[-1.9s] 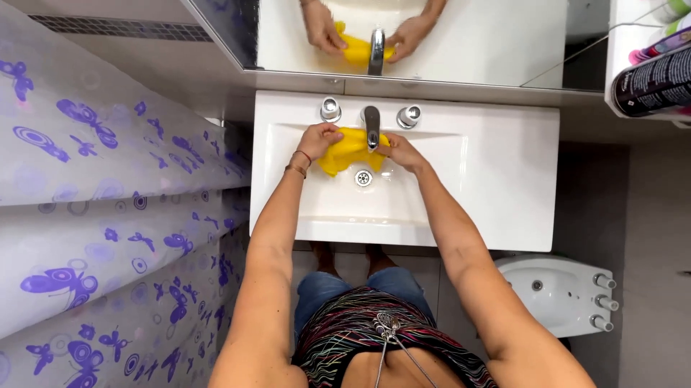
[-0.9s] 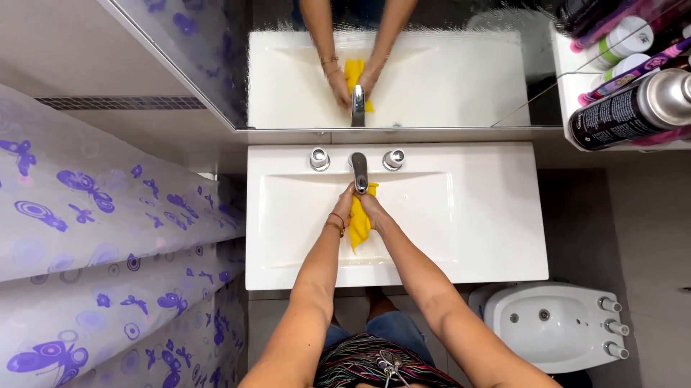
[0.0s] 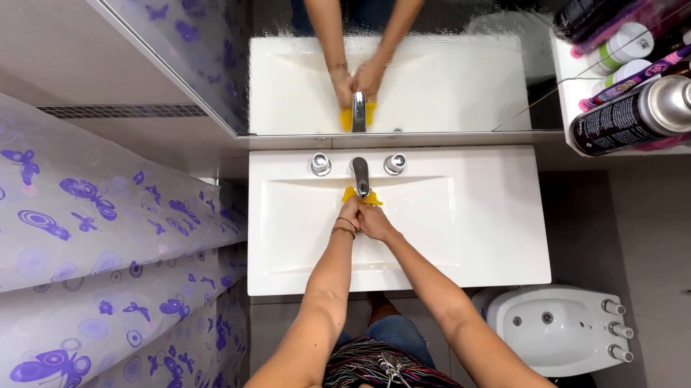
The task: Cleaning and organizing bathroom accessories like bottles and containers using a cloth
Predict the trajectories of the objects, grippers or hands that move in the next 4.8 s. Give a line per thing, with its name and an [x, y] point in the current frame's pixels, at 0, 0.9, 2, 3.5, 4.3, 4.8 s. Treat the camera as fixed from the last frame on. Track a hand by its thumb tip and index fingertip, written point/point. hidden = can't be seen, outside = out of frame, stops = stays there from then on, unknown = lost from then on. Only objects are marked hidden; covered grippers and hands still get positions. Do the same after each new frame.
yellow cloth: [361, 197] hidden [349, 231] [434, 254] [477, 354] outside
left hand: [366, 192]/[367, 192] [374, 240]/[374, 237] [347, 253]/[328, 229] [426, 274]/[425, 247] [482, 283]/[476, 285] outside/[540, 383]
right hand: [355, 206]/[354, 202] [373, 229]/[371, 221] [394, 188]/[382, 182] [449, 250]/[452, 249] outside/[526, 382] outside

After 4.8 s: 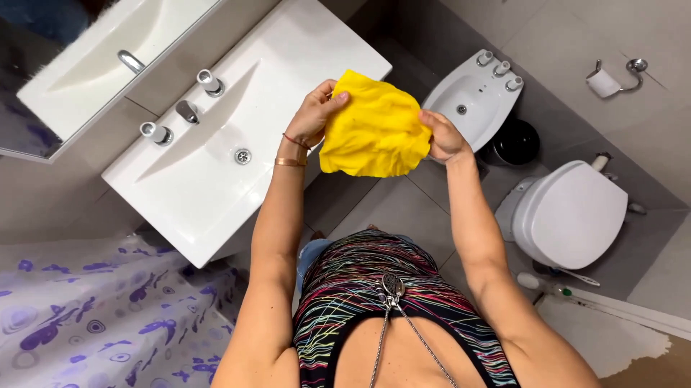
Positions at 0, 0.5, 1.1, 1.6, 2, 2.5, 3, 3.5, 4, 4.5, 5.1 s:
yellow cloth: [374, 129] [404, 105] [337, 36] outside outside outside [264, 15] [303, 32] [377, 25] [403, 6] outside
black aerosol can: outside outside outside outside [247, 7] [248, 22] [260, 42] [272, 8] [289, 2] outside hidden
left hand: [352, 91]/[351, 91] [383, 104]/[386, 91] [320, 19]/[300, 4] outside [250, 28]/[267, 12] [265, 36]/outside [284, 58]/[265, 41] [286, 31]/[256, 11] [307, 16]/[280, 7] outside outside
right hand: [410, 111]/[402, 110] [421, 71]/[383, 80] outside outside outside outside [248, 13]/[257, 1] [293, 17]/[304, 16] [370, 9]/[381, 15] outside outside

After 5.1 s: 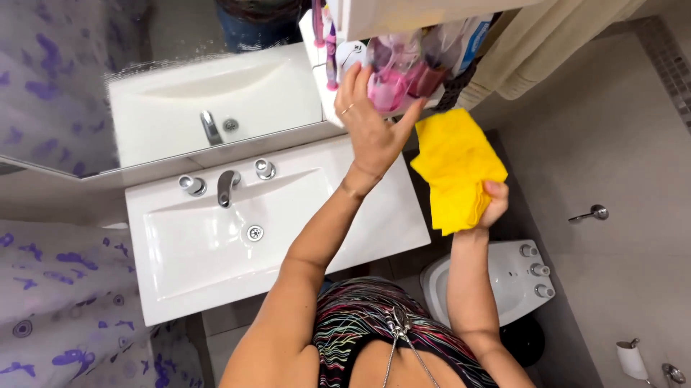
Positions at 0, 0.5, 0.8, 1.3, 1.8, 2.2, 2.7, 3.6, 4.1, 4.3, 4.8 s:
yellow cloth: [456, 167] [458, 146] [377, 163] [327, 178] [302, 207] [326, 223] [325, 225] [288, 189] [343, 201] [335, 217] [335, 243]
clear pump bottle of pink soap: [389, 78] [397, 110] [377, 184] [340, 193] [305, 159] [322, 173] [315, 188] [278, 172] [311, 183] [318, 187] [306, 194]
left hand: [421, 99]/[367, 67] [413, 132]/[368, 96] [390, 203]/[364, 153] [332, 215]/[321, 163] [293, 180]/[285, 146] [282, 177]/[282, 138] [292, 176]/[295, 173] [275, 168]/[279, 174] [277, 156]/[281, 161] [290, 175]/[290, 174] [312, 168]/[300, 168]
right hand: [487, 181]/[469, 142] [468, 172]/[489, 130] [377, 140]/[404, 131] [337, 174]/[339, 163] [290, 216]/[322, 183] [338, 184]/[324, 161] [351, 192]/[322, 177] [271, 219]/[267, 208] [348, 207]/[354, 198] [354, 201]/[341, 193] [339, 218]/[336, 232]

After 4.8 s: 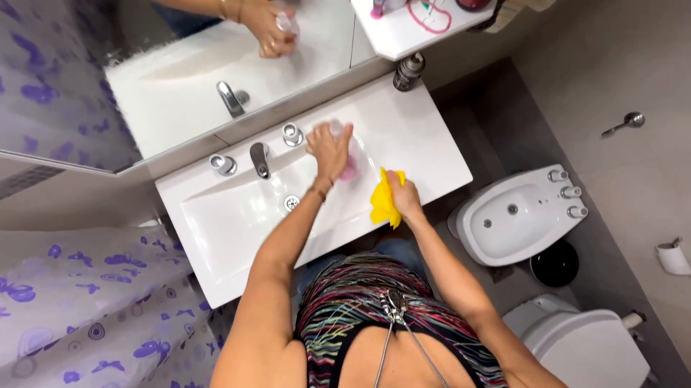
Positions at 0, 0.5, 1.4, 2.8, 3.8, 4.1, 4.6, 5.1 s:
yellow cloth: [385, 199] [407, 200] [435, 171] [429, 142] [477, 172] [490, 168] [496, 142] [553, 69]
clear pump bottle of pink soap: [343, 156] [350, 107] stops
purple and pink toothbrush: [378, 9] [378, 9] hidden [420, 144] [397, 87] [394, 80] hidden hidden
left hand: [350, 126]/[335, 129] [359, 96]/[346, 85] outside [435, 144]/[432, 138] [397, 79]/[392, 79] [397, 85]/[390, 78] [459, 71]/[450, 52] outside
right hand: [387, 173]/[384, 189] [413, 173]/[406, 187] [459, 148]/[445, 148] [436, 130]/[428, 135] [491, 156]/[488, 163] [505, 151]/[501, 158] [513, 126]/[501, 129] [596, 73]/[565, 47]

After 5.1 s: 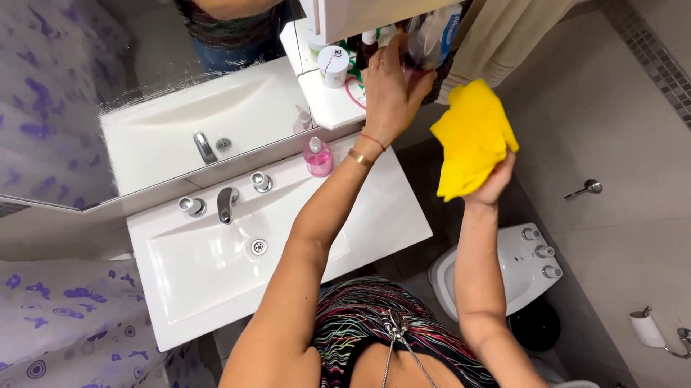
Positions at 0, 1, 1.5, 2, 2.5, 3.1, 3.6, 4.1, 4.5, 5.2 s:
yellow cloth: [473, 136] [328, 177] [292, 213] [301, 241] [353, 203] [290, 219] [339, 224] [381, 226] [401, 223] [407, 209]
clear spray bottle of dark red liquid: [423, 48] [349, 167] [313, 180] [301, 196] [323, 200] [265, 205] [317, 197] [350, 158] [351, 133] [348, 139]
left hand: [432, 74]/[405, 39] [273, 190]/[290, 157] [245, 199]/[265, 152] [295, 188]/[306, 168] [319, 216]/[311, 193] [271, 199]/[271, 189] [306, 194]/[302, 183] [366, 160]/[358, 150] [353, 137]/[348, 128] [357, 146]/[349, 140]
right hand: [508, 142]/[482, 118] [319, 176]/[346, 147] [276, 219]/[308, 176] [304, 225]/[288, 194] [375, 185]/[350, 186] [283, 241]/[274, 235] [344, 212]/[356, 205] [383, 210]/[391, 212] [406, 208]/[414, 211] [412, 195]/[418, 197]

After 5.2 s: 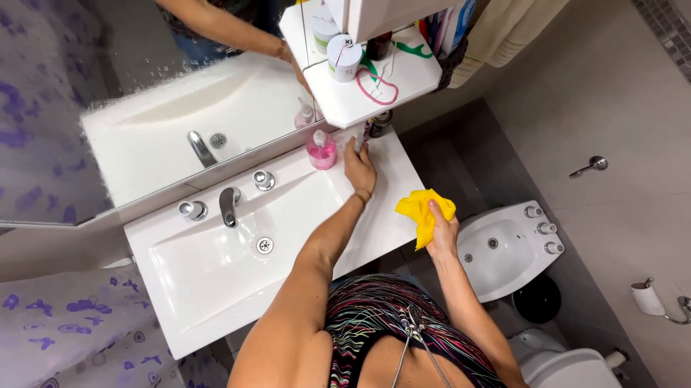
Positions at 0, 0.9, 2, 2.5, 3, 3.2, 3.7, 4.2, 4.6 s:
yellow cloth: [423, 212] [446, 212] [461, 166] [409, 194] [406, 202] [412, 206] [475, 158] [515, 106] [557, 54]
clear spray bottle of dark red liquid: [357, 141] [396, 140] hidden hidden [395, 164] stops
white jar with green label: [343, 57] [343, 57] [402, 152] [380, 183] [376, 197] [369, 199] [327, 170] [336, 101] [348, 88]
white cabinet door: [399, 14] [399, 14] [399, 14] hidden hidden hidden hidden hidden outside
left hand: [364, 145]/[355, 138] [408, 148]/[392, 130] [417, 170]/[398, 132] [392, 200]/[385, 167] [386, 220]/[379, 189] [377, 222]/[362, 185] [328, 206]/[300, 149] [335, 166]/[298, 94] [368, 167]/[309, 64]
right hand: [429, 199]/[434, 199] [457, 201]/[455, 200] [487, 196]/[482, 137] [393, 208]/[408, 200] [408, 198]/[421, 194] [423, 188]/[424, 185] [495, 163]/[534, 116] unknown

